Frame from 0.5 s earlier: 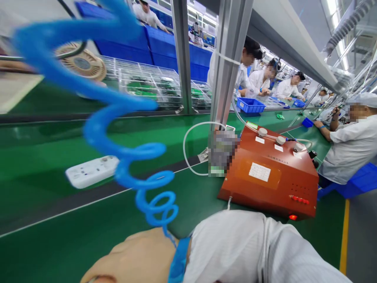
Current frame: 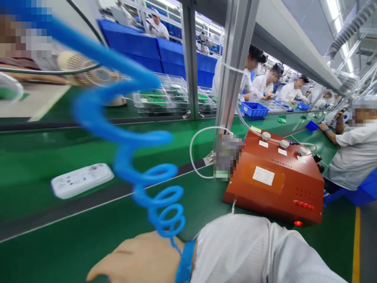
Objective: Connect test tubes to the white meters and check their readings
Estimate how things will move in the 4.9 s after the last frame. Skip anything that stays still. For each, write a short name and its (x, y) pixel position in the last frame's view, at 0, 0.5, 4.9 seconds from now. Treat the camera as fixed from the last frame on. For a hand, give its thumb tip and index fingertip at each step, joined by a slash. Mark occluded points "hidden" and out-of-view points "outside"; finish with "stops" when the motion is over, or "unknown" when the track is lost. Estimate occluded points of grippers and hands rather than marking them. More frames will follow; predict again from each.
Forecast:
right hand: outside (117, 282)/outside outside

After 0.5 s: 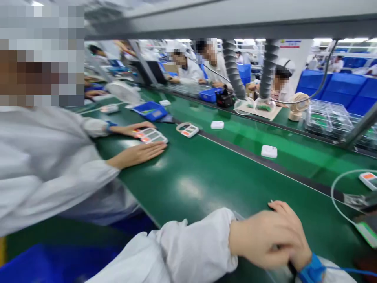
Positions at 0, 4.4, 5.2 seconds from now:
white meter with orange buttons: (157, 141) (157, 141) (275, 193)
translucent flexible test tube: hidden (251, 252) (274, 276)
left hand: (290, 252)/(299, 253) (272, 233)/(277, 201) (280, 182)/(288, 182)
right hand: (276, 213)/(267, 206) (268, 214)/(266, 207) (295, 199)/(292, 200)

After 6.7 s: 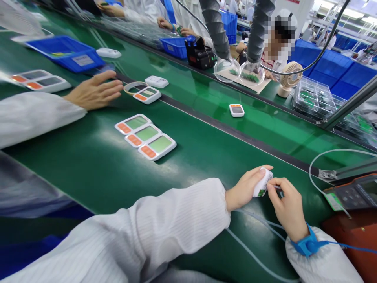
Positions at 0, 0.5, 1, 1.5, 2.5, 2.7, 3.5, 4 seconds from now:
white meter with orange buttons: (263, 182) (264, 182) (266, 178) (271, 178) (277, 170) (274, 176) stops
translucent flexible test tube: (251, 253) (252, 254) (253, 255) (259, 255) (253, 258) stops
left hand: (268, 169)/(273, 169) (268, 170)/(273, 169) (269, 175)/(272, 169) (271, 177)/(263, 159) (274, 181)/(272, 155) (275, 185)/(272, 159) stops
right hand: (269, 184)/(268, 188) (269, 185)/(267, 188) (269, 186)/(266, 190) (263, 187)/(270, 171) (277, 177)/(280, 155) (278, 181)/(277, 159) (274, 181)/(273, 162) (273, 180)/(271, 162)

